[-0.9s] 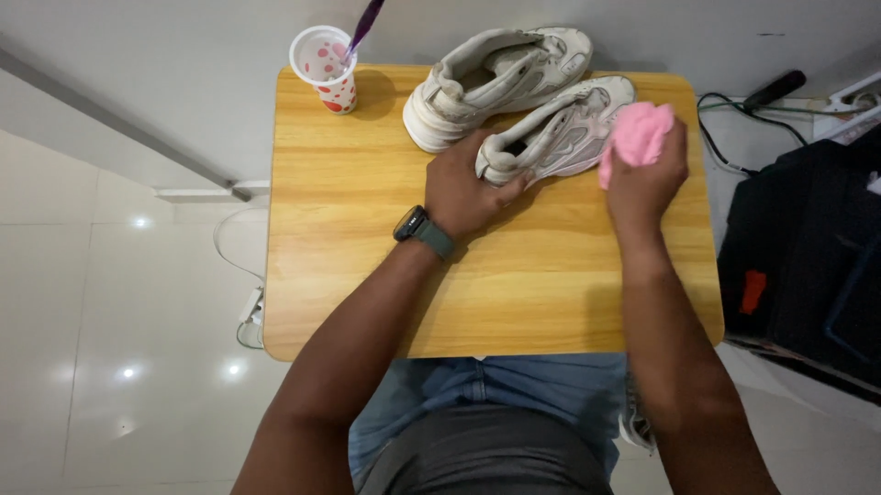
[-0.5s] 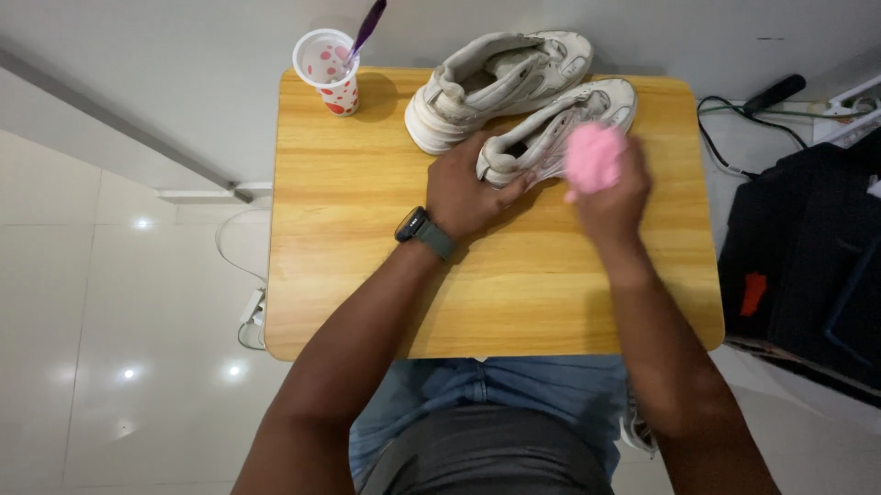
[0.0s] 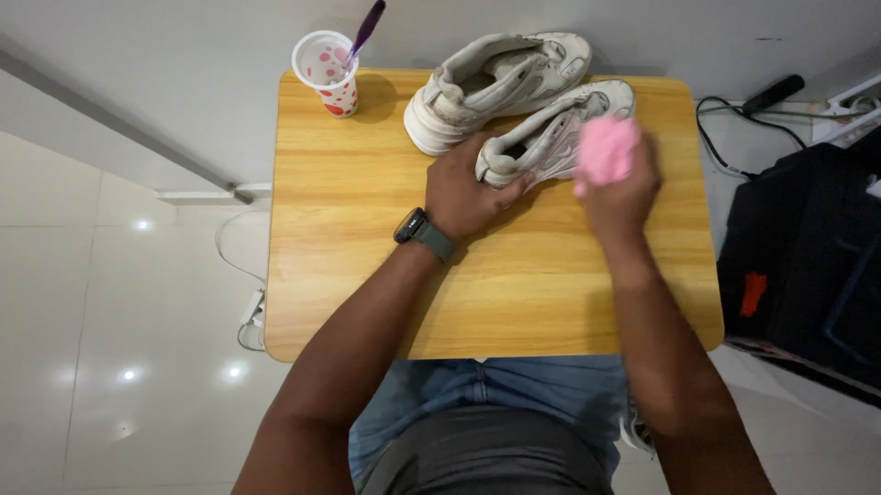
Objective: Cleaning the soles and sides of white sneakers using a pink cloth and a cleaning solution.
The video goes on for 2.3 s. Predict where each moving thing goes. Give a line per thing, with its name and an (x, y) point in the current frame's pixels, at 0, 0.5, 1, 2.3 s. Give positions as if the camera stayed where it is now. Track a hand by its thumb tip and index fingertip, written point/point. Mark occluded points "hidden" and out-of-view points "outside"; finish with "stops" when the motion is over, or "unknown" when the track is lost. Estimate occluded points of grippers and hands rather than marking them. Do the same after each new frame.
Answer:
pink cloth: (607, 150) (621, 146) (631, 140) (572, 171)
right hand: (582, 170)/(625, 130) (598, 155)/(636, 127) (623, 140)/(642, 130) (545, 184)/(578, 174)

